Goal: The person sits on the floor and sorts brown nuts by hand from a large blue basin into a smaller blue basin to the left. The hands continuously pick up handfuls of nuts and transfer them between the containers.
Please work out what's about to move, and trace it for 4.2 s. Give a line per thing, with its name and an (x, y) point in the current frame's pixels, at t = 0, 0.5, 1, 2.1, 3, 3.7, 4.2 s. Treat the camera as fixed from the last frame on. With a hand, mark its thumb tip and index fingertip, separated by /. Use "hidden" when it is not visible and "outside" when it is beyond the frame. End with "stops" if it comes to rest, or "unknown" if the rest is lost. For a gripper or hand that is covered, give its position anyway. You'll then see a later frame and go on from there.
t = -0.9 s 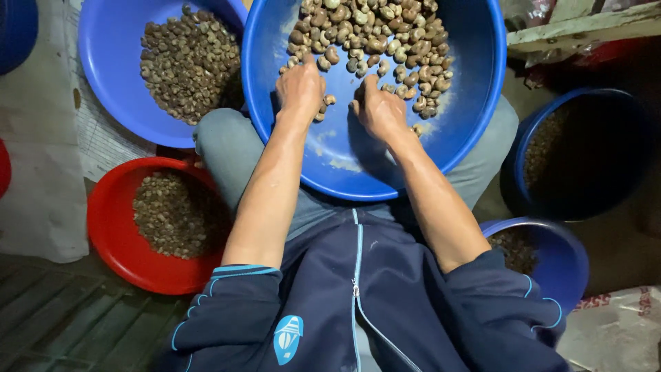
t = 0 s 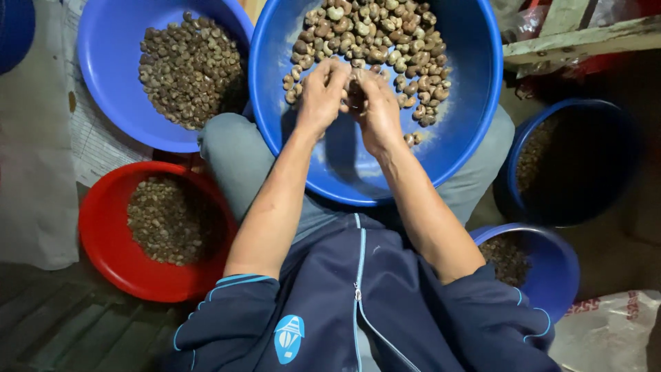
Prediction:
handful of brown nuts: (353, 93) (274, 78) (163, 61) hidden hidden hidden hidden
left hand: (347, 69)/(350, 73) (257, 64)/(285, 43) (120, 46)/(143, 26) (325, 86)/(340, 61) (337, 75)/(343, 84) (331, 99)/(327, 83) (331, 62)/(331, 55)
right hand: (363, 75)/(352, 74) (250, 109)/(270, 51) (366, 62)/(379, 33) (386, 110)/(401, 72) (360, 104)/(363, 94) (369, 82)/(372, 94) (351, 111)/(362, 99)

